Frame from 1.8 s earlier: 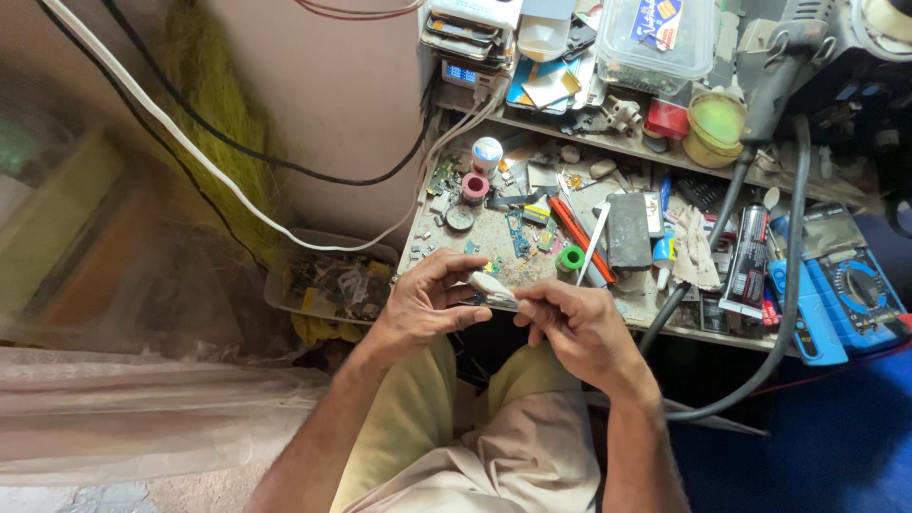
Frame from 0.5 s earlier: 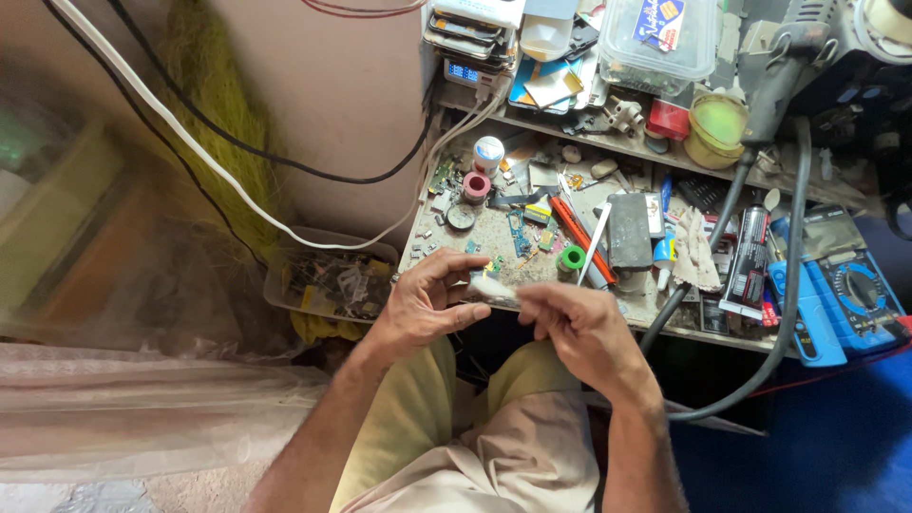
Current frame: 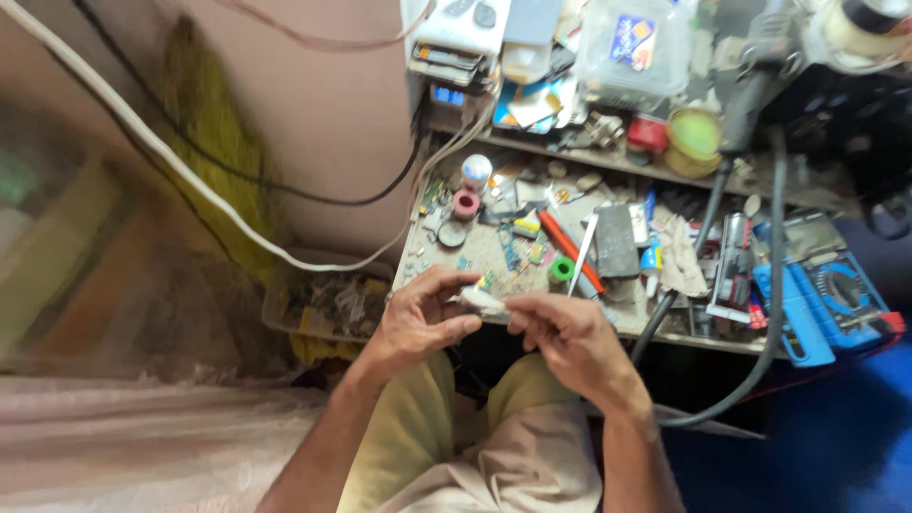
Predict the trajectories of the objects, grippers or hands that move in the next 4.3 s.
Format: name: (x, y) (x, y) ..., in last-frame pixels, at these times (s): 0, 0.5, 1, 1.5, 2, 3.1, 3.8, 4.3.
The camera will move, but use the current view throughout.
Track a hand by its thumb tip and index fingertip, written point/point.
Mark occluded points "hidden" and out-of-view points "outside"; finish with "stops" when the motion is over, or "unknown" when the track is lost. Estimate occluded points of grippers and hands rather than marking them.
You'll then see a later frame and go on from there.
white toothbrush: (493, 304) (498, 298) (501, 295) (501, 287) (501, 300) (487, 319) (496, 309) (492, 316)
right hand: (521, 320)/(508, 301) (520, 319)/(512, 305) (523, 318)/(519, 301) (526, 312)/(518, 293) (529, 317)/(514, 298) (521, 336)/(506, 317) (525, 328)/(510, 308) (514, 338)/(503, 318)

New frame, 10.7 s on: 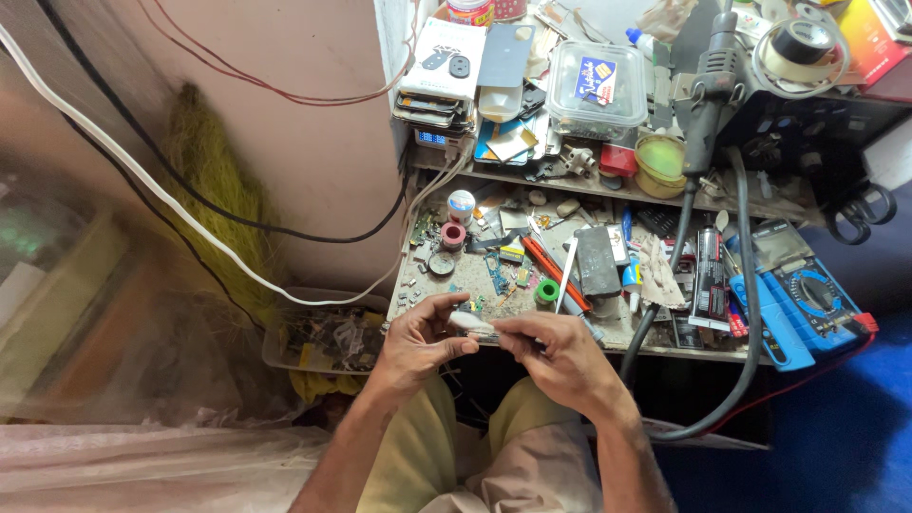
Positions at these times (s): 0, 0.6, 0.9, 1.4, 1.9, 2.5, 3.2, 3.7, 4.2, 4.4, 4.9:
white toothbrush: (482, 326) (481, 321) (482, 321) (480, 317) (484, 311) (481, 323) (487, 309) (490, 305) (489, 311) (496, 308) (497, 304)
right hand: (508, 344)/(496, 325) (503, 336)/(496, 319) (506, 337)/(497, 321) (505, 336)/(498, 320) (507, 331)/(499, 314) (503, 339)/(494, 323) (509, 328)/(501, 311) (510, 323)/(503, 305) (509, 327)/(502, 311) (516, 325)/(511, 309) (518, 322)/(513, 304)

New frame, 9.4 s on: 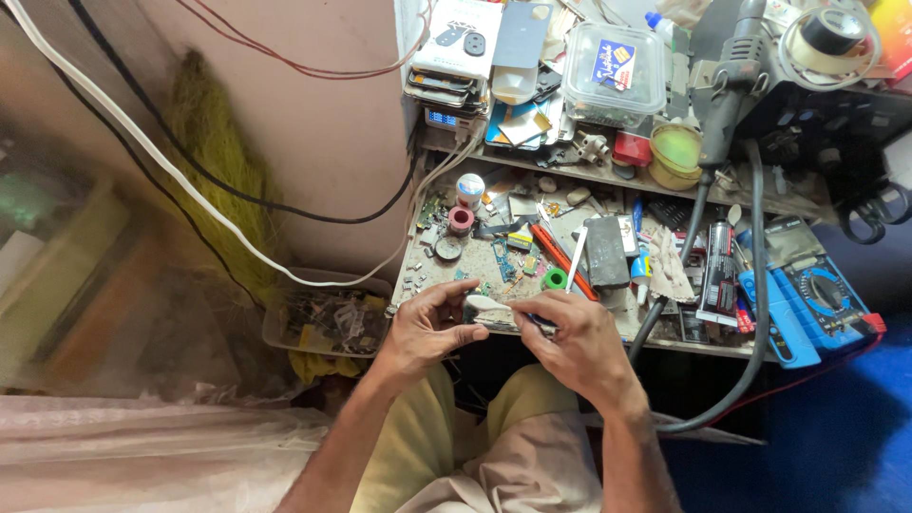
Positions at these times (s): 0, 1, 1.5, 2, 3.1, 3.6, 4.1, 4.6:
white toothbrush: (497, 305) (510, 290) (503, 306) (508, 301) (529, 198) (523, 238) (519, 239) (529, 242)
small blue circuit board: (469, 309) (477, 308) (473, 312) (477, 308) (493, 215) (490, 249) stops
left hand: (481, 336)/(479, 285) (494, 340)/(481, 285) (496, 340)/(478, 284) (496, 337)/(482, 282) (508, 244)/(501, 185) (511, 279)/(495, 227) (504, 269)/(497, 214) (509, 275)/(503, 220)
right hand: (521, 321)/(514, 304) (530, 299)/(523, 286) (524, 311)/(515, 297) (528, 304)/(522, 295) (547, 220)/(550, 198) (543, 256)/(547, 240) stops

